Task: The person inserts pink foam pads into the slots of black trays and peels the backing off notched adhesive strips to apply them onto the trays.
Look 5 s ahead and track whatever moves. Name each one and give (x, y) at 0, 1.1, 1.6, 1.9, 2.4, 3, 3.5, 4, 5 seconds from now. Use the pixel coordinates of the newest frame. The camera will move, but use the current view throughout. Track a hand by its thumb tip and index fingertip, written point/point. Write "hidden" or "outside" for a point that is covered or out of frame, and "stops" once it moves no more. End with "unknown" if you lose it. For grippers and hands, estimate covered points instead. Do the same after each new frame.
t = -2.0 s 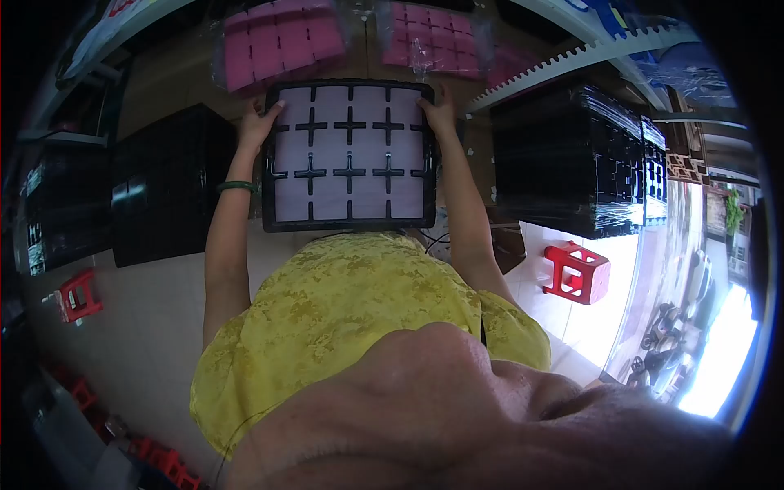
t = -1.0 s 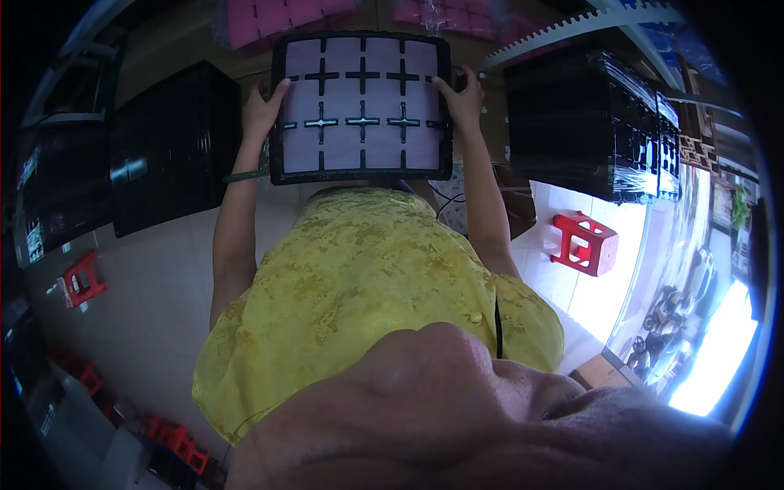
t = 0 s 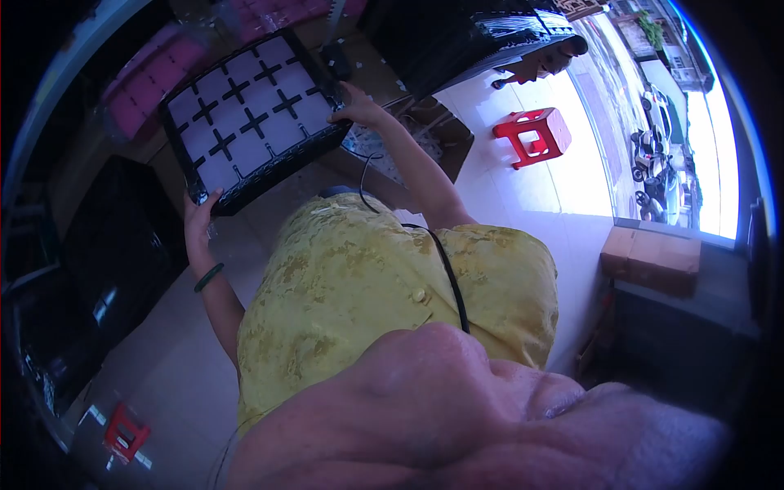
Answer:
black tray with pink foam lining: (251, 120) (253, 115) (132, 144) (71, 173) (122, 247) stops
white notched adhesive strip: (336, 17) (336, 17) (336, 17) (336, 17) (336, 17) outside (354, 10) (379, 12) (392, 13)
left hand: (221, 189)/(200, 180) (209, 182)/(198, 186) (60, 249)/(46, 239) (106, 217)/(92, 206) (154, 246)/(144, 237) (239, 129)/(209, 121) (329, 134)/(335, 137) (356, 147)/(358, 151) (352, 147)/(354, 149)
right hand: (328, 121)/(343, 84) (337, 109)/(346, 70) (349, 82)/(364, 56) (332, 68)/(347, 45) (334, 4)/outside (332, 22)/(326, 20) (340, 113)/(329, 117) (338, 111)/(338, 111) (325, 119)/(325, 116)

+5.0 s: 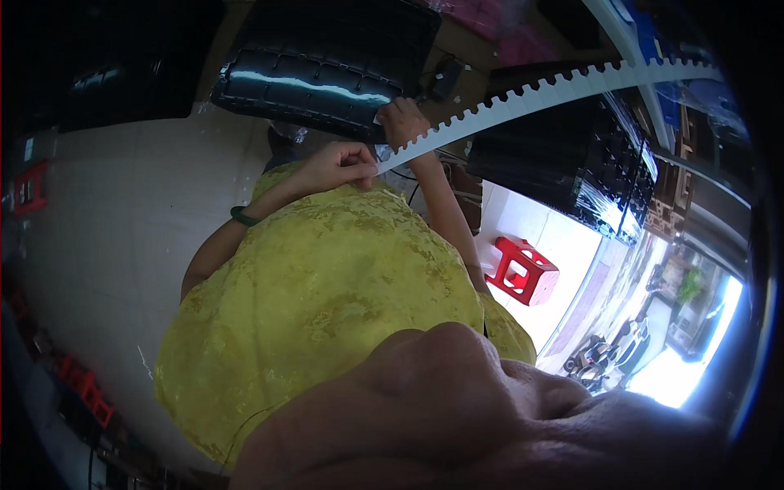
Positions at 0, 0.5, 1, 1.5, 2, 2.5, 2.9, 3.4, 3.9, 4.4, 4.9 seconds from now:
white notched adhesive strip: (533, 100) (543, 86) (540, 82) (532, 71) (522, 72) (403, 24) (240, 38) (250, 21) (289, 25) (377, 11) (453, 21)
small white adhesive tab: hidden hidden hidden hidden hidden (303, 77) (243, 84) (243, 84) hidden hidden hidden
left hand: (371, 169)/(371, 171) (382, 175)/(379, 178) (382, 176)/(380, 179) (379, 156)/(380, 161) (351, 138)/(355, 149) (285, 139)/(281, 147) (261, 137)/(263, 144) (264, 128)/(267, 136) (277, 130)/(278, 139) (286, 111)/(288, 121) (306, 114)/(302, 128)
right hand: (381, 118)/(384, 116) (384, 121)/(392, 120) (385, 118)/(388, 111) (467, 192)/(470, 184) (369, 140)/(361, 137) (313, 75)/(315, 72) (246, 80)/(253, 77) (244, 79)/(249, 75) (250, 72)/(255, 68) (448, 154)/(452, 153) (345, 104)/(343, 101)

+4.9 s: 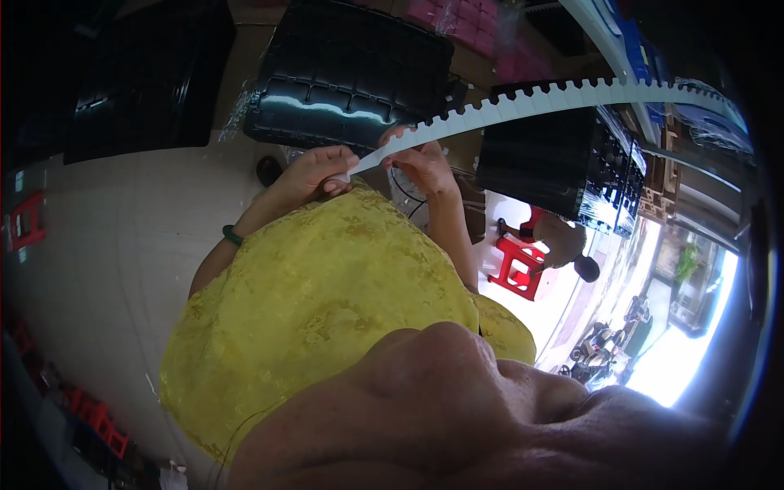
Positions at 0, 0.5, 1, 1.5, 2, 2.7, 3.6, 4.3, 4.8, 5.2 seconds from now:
white notched adhesive strip: (521, 107) (532, 113) (529, 102) (534, 120) (529, 134) (522, 121) (505, 102) (511, 88) (569, 66) (603, 64)
small white adhesive tab: hidden hidden hidden hidden hidden hidden (335, 32) (328, 14) hidden hidden
left hand: (353, 158)/(350, 172) (363, 171)/(359, 181) (363, 170)/(361, 181) (369, 180)/(364, 190) (367, 187)/(363, 196) (360, 168)/(359, 180) (333, 151)/(337, 160) (342, 159)/(349, 150) (448, 128)/(451, 113) (439, 76)/(445, 70)
right hand: (388, 147)/(385, 143) (439, 44)/(441, 40) (429, 43)/(433, 41) (436, 44)/(439, 43) (434, 33)/(438, 31) (467, 180)/(470, 176) (345, 30)/(346, 28) (336, 11)/(338, 10) (494, 190)/(496, 189) (471, 67)/(471, 62)

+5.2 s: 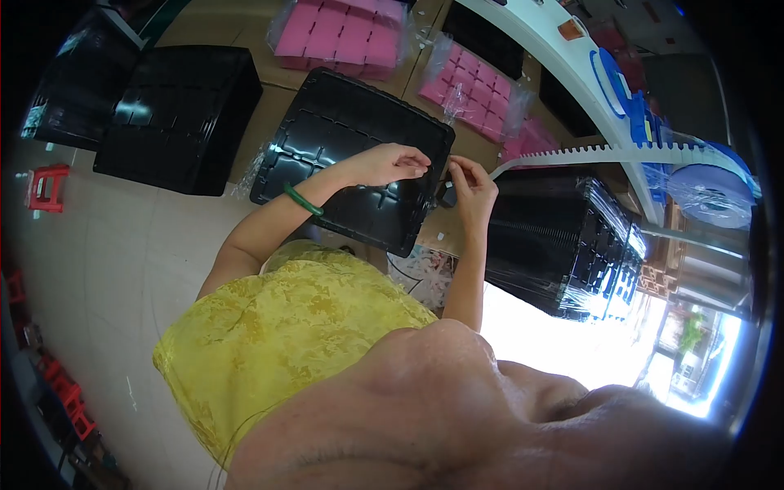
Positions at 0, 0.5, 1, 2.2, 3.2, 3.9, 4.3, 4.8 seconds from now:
pink slotted foam pad: (339, 33) (336, 22) (341, 20) (373, 148) (365, 160) stops
left hand: (421, 174)/(430, 165) (345, 105)/(354, 100) (327, 20)/(335, 27) (294, 163)/(303, 156) (276, 147)/(264, 130) (331, 85)/(312, 74) (324, 90)/(305, 69) (284, 183)/(256, 151)
right hand: (454, 165)/(455, 158) (387, 61)/(388, 57) (401, 33)/(402, 32) (428, 226)/(430, 221) (444, 164)/(470, 154) (433, 132)/(456, 121) (439, 141)/(463, 127) (399, 236)/(438, 209)

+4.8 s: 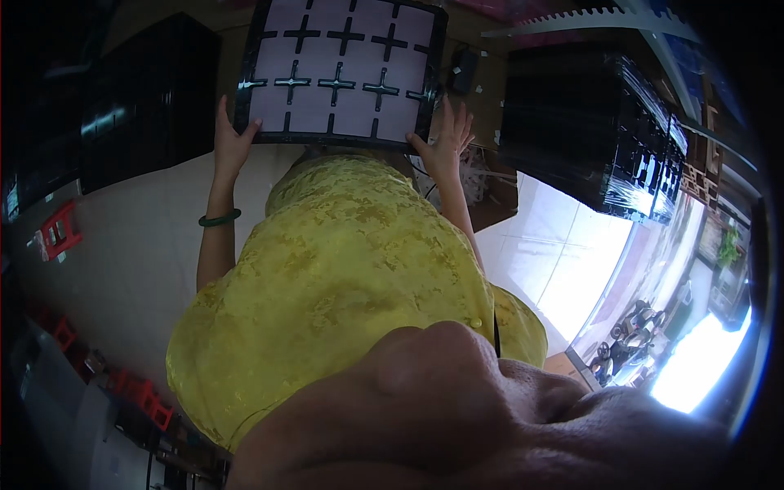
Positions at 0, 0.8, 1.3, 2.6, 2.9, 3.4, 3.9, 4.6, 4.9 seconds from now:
black plastic tray: (339, 67) (336, 72) (333, 72) (98, 107) (110, 143) (118, 183) stops
white notched adhesive strip: (594, 18) (594, 18) (594, 18) (594, 18) (594, 18) outside (587, 31) (561, 176) (547, 155)
left hand: (262, 117)/(223, 98) (252, 118)/(219, 105) (251, 119)/(217, 102) (136, 134)/(129, 112) (163, 142)/(157, 125) (252, 93)/(238, 75) (427, 82)/(427, 53) (410, 189)/(412, 203) (407, 185)/(412, 199)
right hand: (407, 136)/(445, 99) (404, 132)/(433, 89) (410, 124)/(442, 86) (432, 125)/(465, 94) (472, 92)/(508, 71) (500, 16)/(514, 5) (468, 37)/(460, 34) (426, 183)/(416, 172) (421, 175)/(419, 162)

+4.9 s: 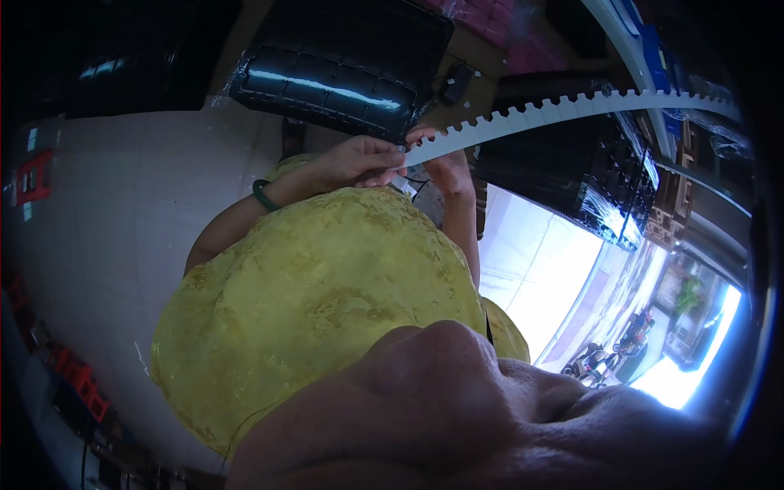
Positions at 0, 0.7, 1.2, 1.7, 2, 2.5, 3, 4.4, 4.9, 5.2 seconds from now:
white notched adhesive strip: (551, 113) (541, 103) (544, 108) (537, 131) (484, 133) (261, 55) (259, 21) (519, 18) (526, 8) (547, 37)
small white adhesive tab: hidden hidden hidden hidden hidden hidden hidden (431, 27) (428, 30) (456, 60)
left hand: (401, 156)/(402, 174) (401, 162)/(402, 180) (400, 162)/(400, 180) (379, 166)/(376, 182) (344, 158)/(345, 176) (278, 140)/(283, 158) (278, 129)/(280, 146) (354, 120)/(344, 135) (361, 109)/(350, 123) (367, 123)/(356, 137)
right hand: (414, 153)/(414, 141) (397, 118)/(399, 115) (398, 122)/(399, 118) (429, 162)/(424, 152) (390, 149)/(385, 139) (268, 79)/(271, 74) (267, 82)/(269, 77) (438, 27)/(442, 26) (428, 27)/(428, 23) (464, 61)/(461, 60)

